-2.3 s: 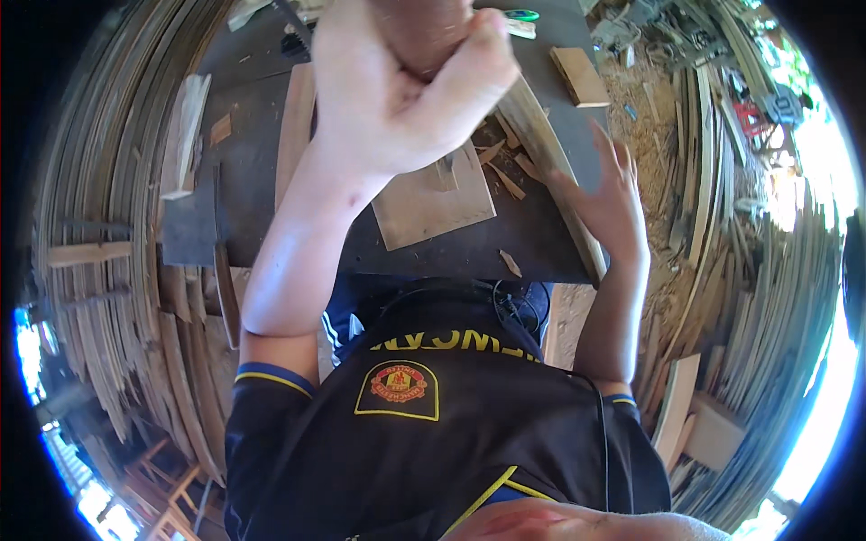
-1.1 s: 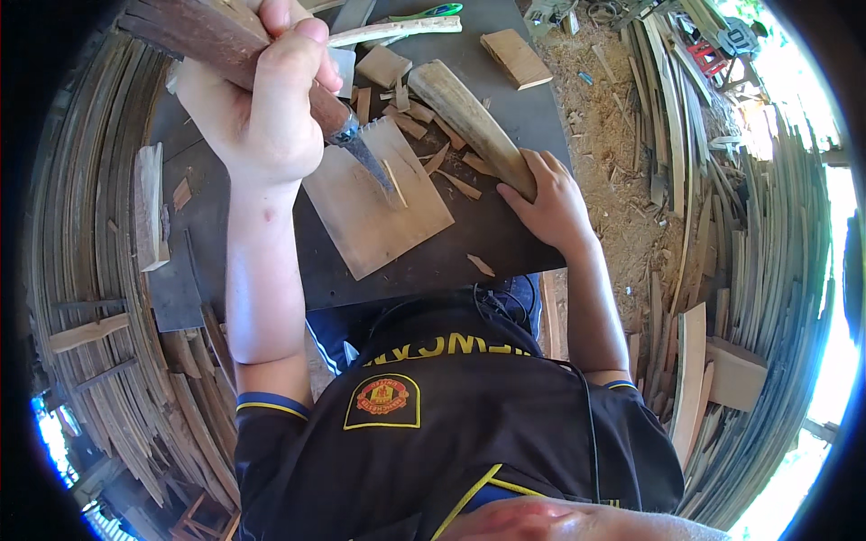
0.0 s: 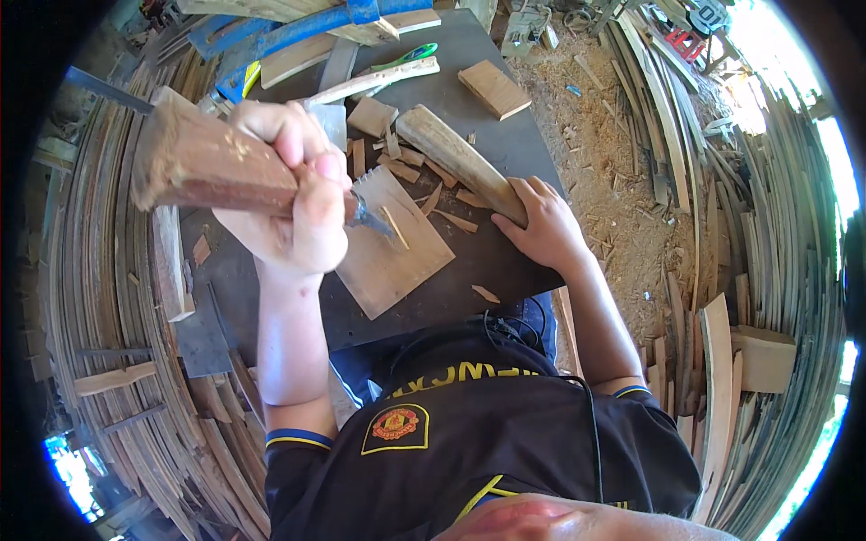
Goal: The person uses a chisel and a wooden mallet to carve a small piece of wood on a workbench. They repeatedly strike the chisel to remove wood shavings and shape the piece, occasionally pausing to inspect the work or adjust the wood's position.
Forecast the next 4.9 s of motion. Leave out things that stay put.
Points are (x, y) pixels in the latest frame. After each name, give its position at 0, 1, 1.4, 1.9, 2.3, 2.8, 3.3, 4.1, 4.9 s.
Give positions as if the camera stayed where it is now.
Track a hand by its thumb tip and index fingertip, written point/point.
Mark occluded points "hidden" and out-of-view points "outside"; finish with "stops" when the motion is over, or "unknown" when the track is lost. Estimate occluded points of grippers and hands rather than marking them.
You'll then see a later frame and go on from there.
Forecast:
chisel with brown wooden handle: (264, 183) (286, 185) (285, 190) (288, 185) (291, 181) (296, 180) (298, 177) (286, 216) (288, 222)
left hand: (330, 153)/(291, 149) (358, 156)/(316, 156) (357, 164)/(314, 159) (358, 165)/(315, 160) (363, 162)/(320, 159) (373, 155)/(323, 151) (375, 155)/(324, 148) (331, 181)/(296, 180) (335, 188)/(297, 192)

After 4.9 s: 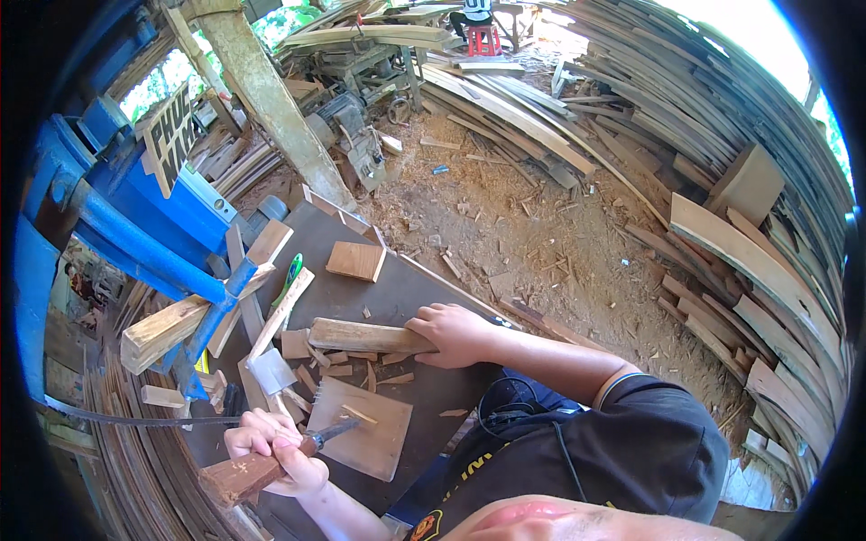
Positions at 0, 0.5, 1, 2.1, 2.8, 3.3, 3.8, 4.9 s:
chisel with brown wooden handle: (271, 463) (273, 467) (269, 461) (263, 461) (265, 468) (265, 469) (317, 469) (312, 466)
left hand: (280, 433)/(266, 444) (282, 437)/(267, 446) (277, 432)/(261, 443) (271, 432)/(258, 442) (275, 439)/(259, 448) (276, 440)/(259, 450) (298, 471)/(282, 482) (272, 494)/(262, 505)

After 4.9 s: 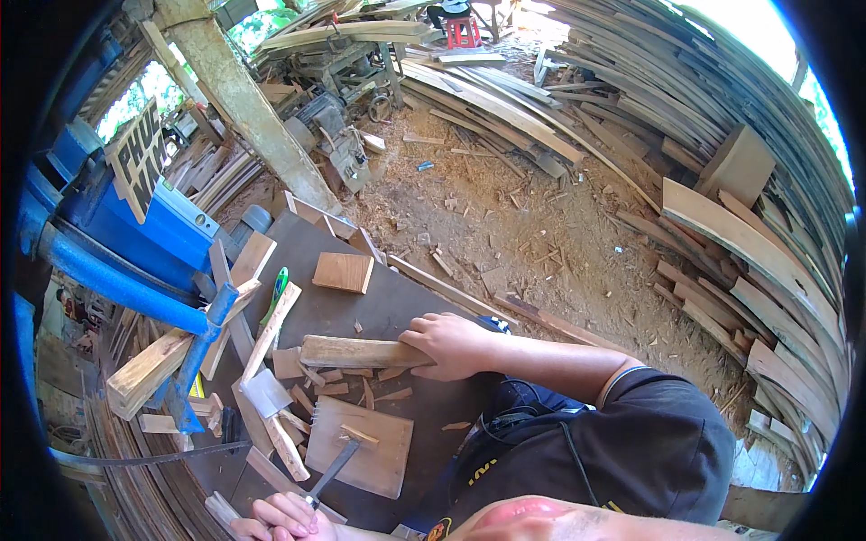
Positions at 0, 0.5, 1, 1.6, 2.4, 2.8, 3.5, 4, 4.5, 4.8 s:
chisel with brown wooden handle: (317, 495) (314, 493) (319, 491) (324, 495) (325, 492) (327, 490) (312, 512) stops
left hand: (280, 527)/(272, 538) (273, 519)/(259, 522) (288, 520)/(266, 524) (298, 515)/(280, 521) (300, 511)/(284, 521) (296, 511)/(281, 516) (305, 508)/(287, 514) (306, 517)/(284, 520) (305, 518)/(288, 524) (307, 520)/(288, 528)

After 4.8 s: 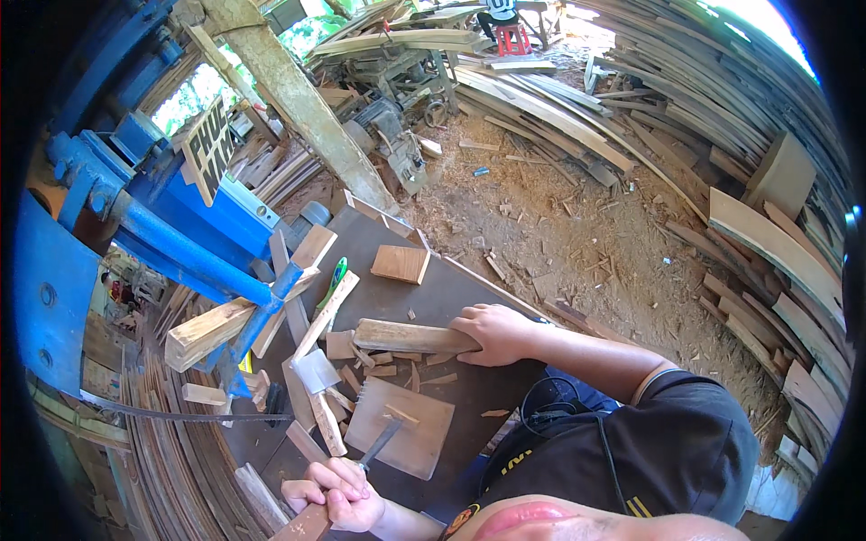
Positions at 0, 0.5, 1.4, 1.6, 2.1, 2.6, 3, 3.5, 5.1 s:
chisel with brown wooden handle: (349, 479) (349, 479) (350, 479) (350, 479) (318, 502) (288, 457) (284, 435) (292, 385) (293, 359)
long wooden mallet stick: (419, 338) (416, 339) (419, 338) (419, 337) (421, 334) (425, 330) (424, 328) (458, 323) (298, 231)
left hand: (337, 484)/(316, 489) (335, 483)/(319, 488) (335, 485)/(318, 491) (335, 485)/(319, 491) (331, 477)/(316, 481) (320, 434)/(305, 437) (311, 416)/(299, 423) (323, 389)/(309, 389) (326, 359)/(321, 374)

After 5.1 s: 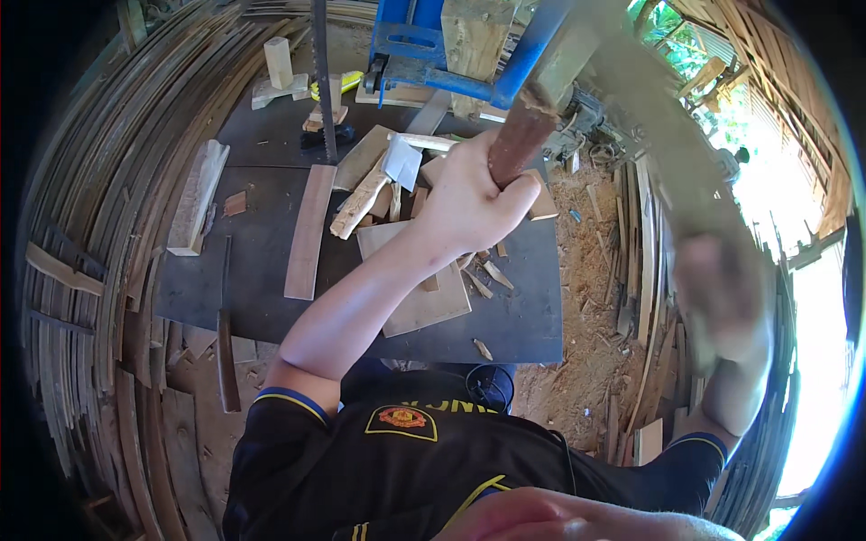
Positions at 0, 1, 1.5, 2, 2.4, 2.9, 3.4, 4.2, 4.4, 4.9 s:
chisel with brown wooden handle: (514, 149) (547, 158) (567, 146) (570, 144) (564, 149) (477, 236) (328, 335) (299, 297) (311, 304) (351, 269)
long wooden mallet stick: (670, 149) (770, 323) (768, 323) (780, 322) (760, 345) (620, 232) (512, 231) (477, 234) stops
small thin carved wood piece: (439, 272) (439, 272) (439, 272) (439, 272) (439, 272) (439, 272) (439, 272) (434, 268) (434, 269) (429, 253)
left hand: (531, 183)/(515, 183) (552, 190)/(543, 174) (560, 186)/(552, 164) (563, 182)/(551, 167) (562, 185)/(547, 169) (478, 243)/(470, 237) (356, 331)/(339, 335) (307, 306)/(302, 306) (319, 310)/(311, 311) (317, 310)/(318, 305)
right hand: (736, 241)/(717, 189) (795, 247)/(795, 184) (782, 256)/(784, 184) (755, 256)/(761, 182) (720, 274)/(732, 193) (607, 302)/(631, 248) (516, 279)/(535, 240) (430, 285)/(416, 248) (434, 287)/(418, 256) (437, 280)/(422, 260)

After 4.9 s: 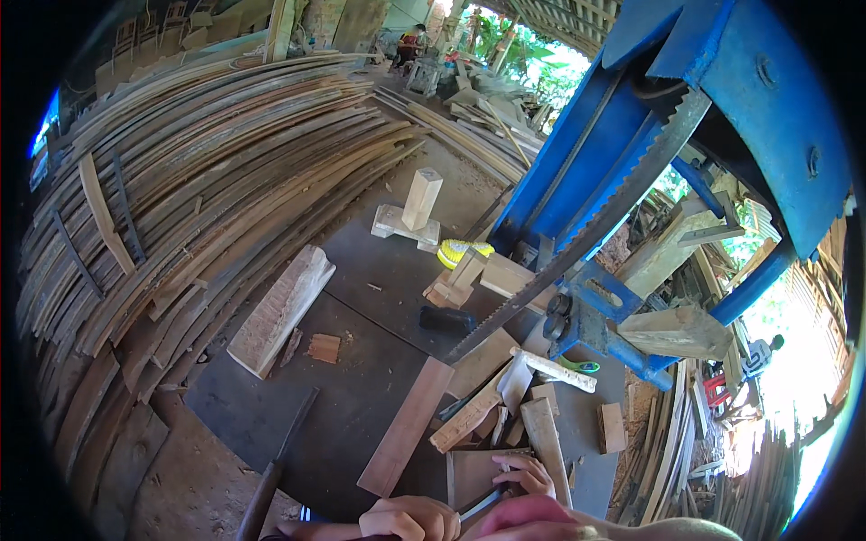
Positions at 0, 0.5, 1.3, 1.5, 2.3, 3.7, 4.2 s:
chisel with brown wooden handle: (467, 514) (451, 517) (453, 520) (450, 518) (444, 510) (500, 529) (437, 531)
small thin carved wood piece: (507, 473) (506, 471) (505, 470) (503, 469) hidden (643, 508) (640, 520)
left hand: outside/(418, 535) outside outside outside outside/(375, 536) outside/(472, 534) (451, 529)/(436, 505)
right hand: (502, 494)/(496, 475) (503, 497)/(498, 479) (507, 498)/(506, 475) (506, 497)/(508, 472) (488, 483)/(496, 463) (563, 489)/(571, 468) (559, 497)/(561, 483)

